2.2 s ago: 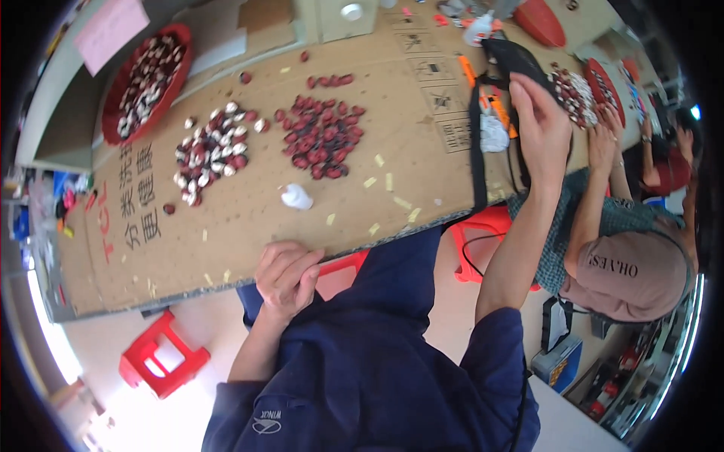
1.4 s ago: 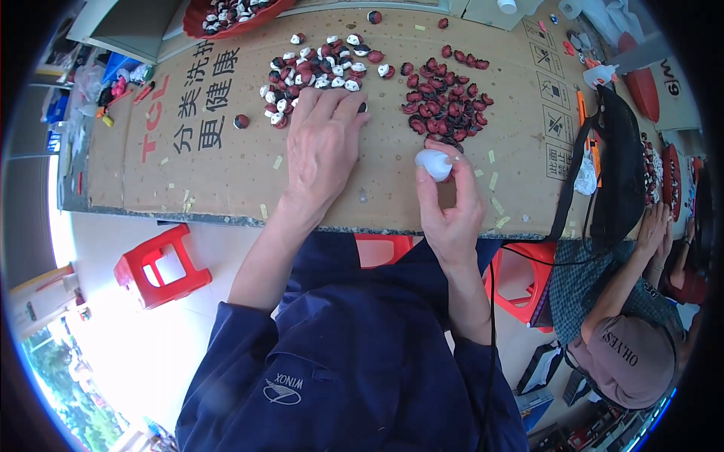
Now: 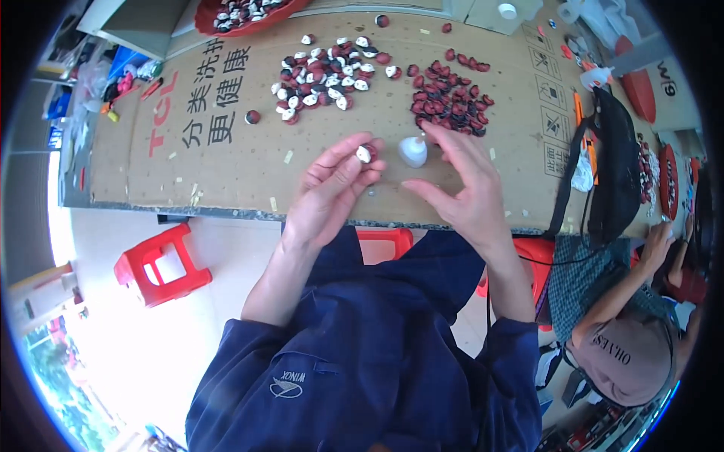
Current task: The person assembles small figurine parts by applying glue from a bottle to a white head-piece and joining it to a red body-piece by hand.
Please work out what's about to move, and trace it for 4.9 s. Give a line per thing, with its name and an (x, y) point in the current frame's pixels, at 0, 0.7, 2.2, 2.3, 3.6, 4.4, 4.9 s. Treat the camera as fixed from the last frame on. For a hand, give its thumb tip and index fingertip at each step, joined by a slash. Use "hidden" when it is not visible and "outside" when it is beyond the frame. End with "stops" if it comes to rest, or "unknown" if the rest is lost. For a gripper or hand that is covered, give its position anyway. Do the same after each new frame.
white plastic glue bottle: (413, 150) (494, 139) (514, 208) (512, 208) (491, 211) stops
white-faced figurine head: (365, 153) hidden (431, 162) (429, 162) (424, 162) stops
left hand: (350, 159)/(362, 133) (396, 241)/(394, 246) (410, 163)/(427, 144) (410, 163)/(427, 144) (405, 159)/(425, 145) unknown
right hand: (417, 175)/(432, 131) (485, 144)/(501, 119) (495, 209)/(507, 180) (492, 213)/(504, 183) (465, 217)/(482, 185) (471, 217)/(486, 185) (474, 212)/(488, 184)

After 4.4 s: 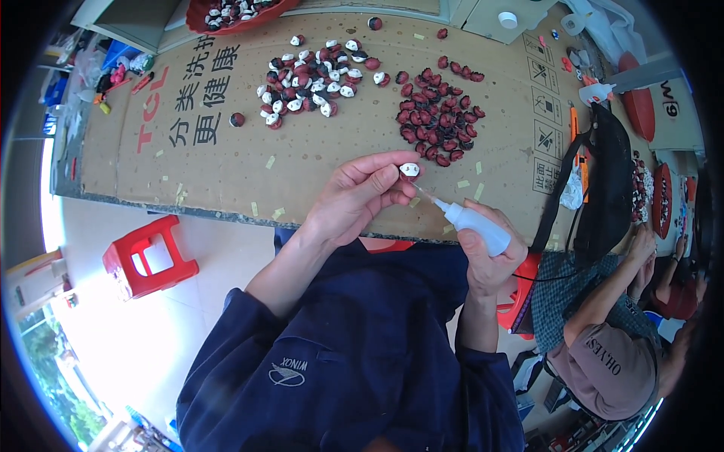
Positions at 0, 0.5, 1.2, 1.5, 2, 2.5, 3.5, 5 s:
white plastic glue bottle: (478, 228) (480, 226) (494, 205) (440, 176) (434, 171) stops
white-faced figurine head: (409, 172) (408, 172) (401, 178) (403, 203) (409, 210) (431, 213) hidden hidden
dark red figurine shell piece: (466, 145) (466, 145) (466, 145) (466, 145) (468, 145) (455, 209) hidden hidden
right hand: (454, 232)/(471, 200) (457, 228)/(474, 199) (472, 208)/(489, 185) (431, 187)/(446, 163) (475, 157)/(475, 141) (462, 214)/(463, 193) (446, 239)/(461, 218) (600, 187)/(603, 175)

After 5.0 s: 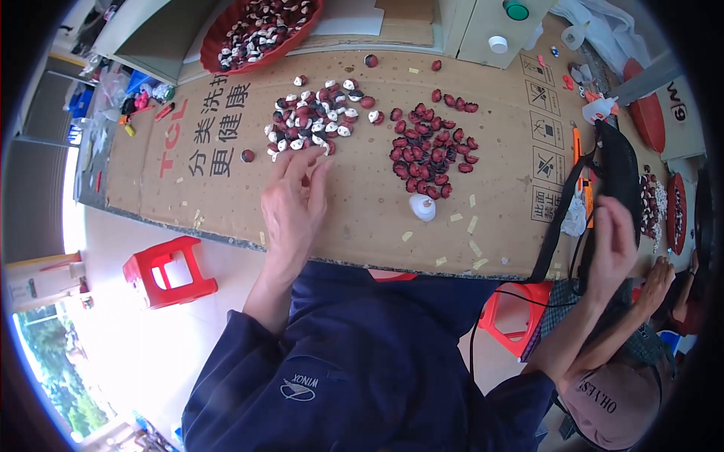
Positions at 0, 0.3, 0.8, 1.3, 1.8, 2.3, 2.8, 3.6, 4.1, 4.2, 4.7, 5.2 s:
white plastic glue bottle: (422, 207) (422, 207) (472, 236) (470, 266) (462, 257) (470, 257) (468, 258) (462, 256) (480, 239) (454, 231) (422, 212) (422, 212)
white-faced figurine head: (328, 147) (329, 147) (401, 206) (403, 209) (406, 209) (405, 208) (403, 208) (405, 207) (398, 223) (393, 233) (394, 242) (416, 253)
dark red figurine shell piece: (465, 167) (465, 167) (465, 167) (465, 167) (465, 167) (465, 167) (465, 167) (465, 167) (465, 167) (465, 167) (465, 166) (469, 229)
left hand: (331, 168)/(324, 155) (340, 157)/(327, 143) (399, 222)/(404, 192) (394, 220)/(408, 193) (394, 215)/(412, 194) (394, 213)/(410, 193) (393, 212)/(409, 193) (392, 213)/(409, 190) (391, 233)/(400, 200) (385, 242)/(395, 212) (383, 251)/(395, 224) (405, 259)/(420, 238)
right hand: (603, 213)/(607, 199) (434, 230)/(447, 191) (458, 248)/(471, 220) (445, 273)/(467, 240) (439, 266)/(458, 234) (447, 266)/(464, 235) (446, 266)/(462, 236) (439, 265)/(455, 234) (461, 246)/(480, 218) (444, 238)/(458, 211) (477, 178)/(478, 163) (472, 230)/(477, 215)

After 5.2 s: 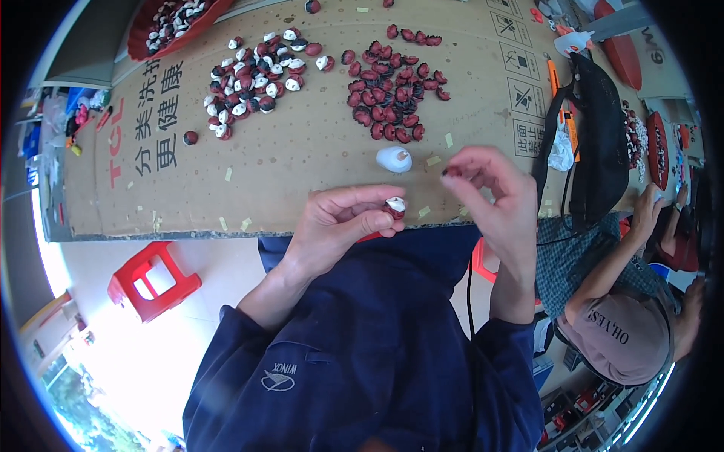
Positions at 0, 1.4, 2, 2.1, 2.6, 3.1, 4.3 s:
white plastic glue bottle: (394, 159) (394, 159) (413, 169) (434, 169) (425, 166) (455, 198) (450, 202)
white-faced figurine head: hidden hidden (309, 94) (358, 136) (387, 170) (364, 150) (365, 153)
dark red figurine shell piece: (451, 172) (384, 215) hidden hidden hidden hidden hidden
left hand: (384, 216)/(396, 189) (371, 208)/(389, 199) (319, 113)/(303, 99) (353, 154)/(348, 131) (374, 180)/(391, 148) (345, 157)/(363, 130) (341, 155)/(362, 132)
right hand: (454, 173)/(457, 155) (412, 227)/(425, 186) (402, 178)/(415, 148) (411, 175)/(428, 149) (403, 175)/(424, 143) (430, 205)/(450, 167) (429, 210)/(443, 176)

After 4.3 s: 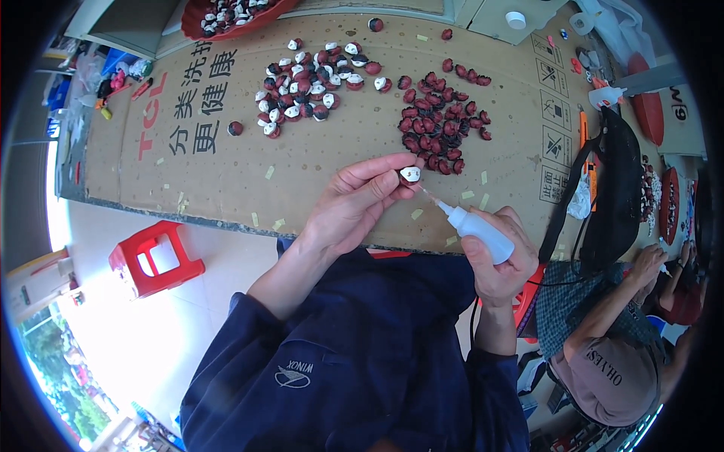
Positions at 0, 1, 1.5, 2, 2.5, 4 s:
white plastic glue bottle: (481, 234) (497, 215) (437, 183) stops
white-faced figurine head: (409, 176) (407, 176) (391, 194) (409, 219) (431, 244) hidden
dark red figurine shell piece: (485, 134) (485, 134) (485, 134) (496, 159) (437, 246) hidden
left hand: (388, 174)/(410, 156) (387, 180)/(408, 158) (374, 196)/(396, 178) (391, 216)/(415, 201) (425, 241)/(440, 224) (504, 325)/(525, 283)
right hand: (460, 238)/(477, 210) (474, 223)/(491, 197) (455, 191)/(473, 166) (489, 170)/(496, 156) (442, 255)/(446, 234) (506, 235)/(490, 235)

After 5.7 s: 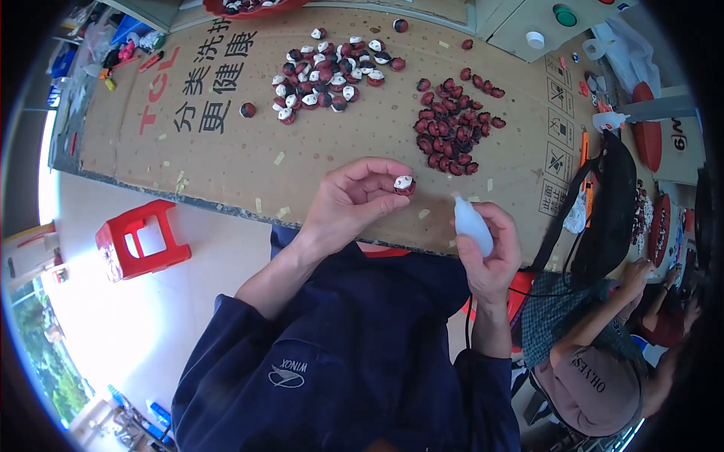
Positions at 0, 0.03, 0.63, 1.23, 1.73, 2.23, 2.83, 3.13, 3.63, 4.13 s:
white plastic glue bottle: (472, 227) (472, 230) (469, 235) (479, 234) (477, 232) (452, 204) (432, 186) stops
white-faced figurine head: (404, 185) (405, 186) (408, 185) (408, 183) (406, 183) (393, 197) (408, 221) (430, 229) stops
dark red figurine shell piece: (472, 167) (472, 167) (472, 167) (472, 167) (472, 167) (472, 167) (473, 171) (456, 223) (433, 234) (436, 233)
left hand: (400, 200)/(409, 169) (400, 200)/(409, 169) (402, 200)/(414, 171) (403, 197)/(417, 170) (401, 198)/(416, 170) (388, 213)/(393, 179) (399, 232)/(409, 205) (420, 238)/(431, 209) (421, 233)/(434, 213) (422, 235)/(437, 222)
right hand: (457, 235)/(473, 209) (458, 238)/(475, 212) (452, 241)/(467, 214) (460, 238)/(474, 212) (463, 234)/(473, 211) (441, 212)/(455, 189) (487, 177)/(492, 168) (465, 225)/(471, 213) (439, 241)/(441, 217) (437, 242)/(447, 224)

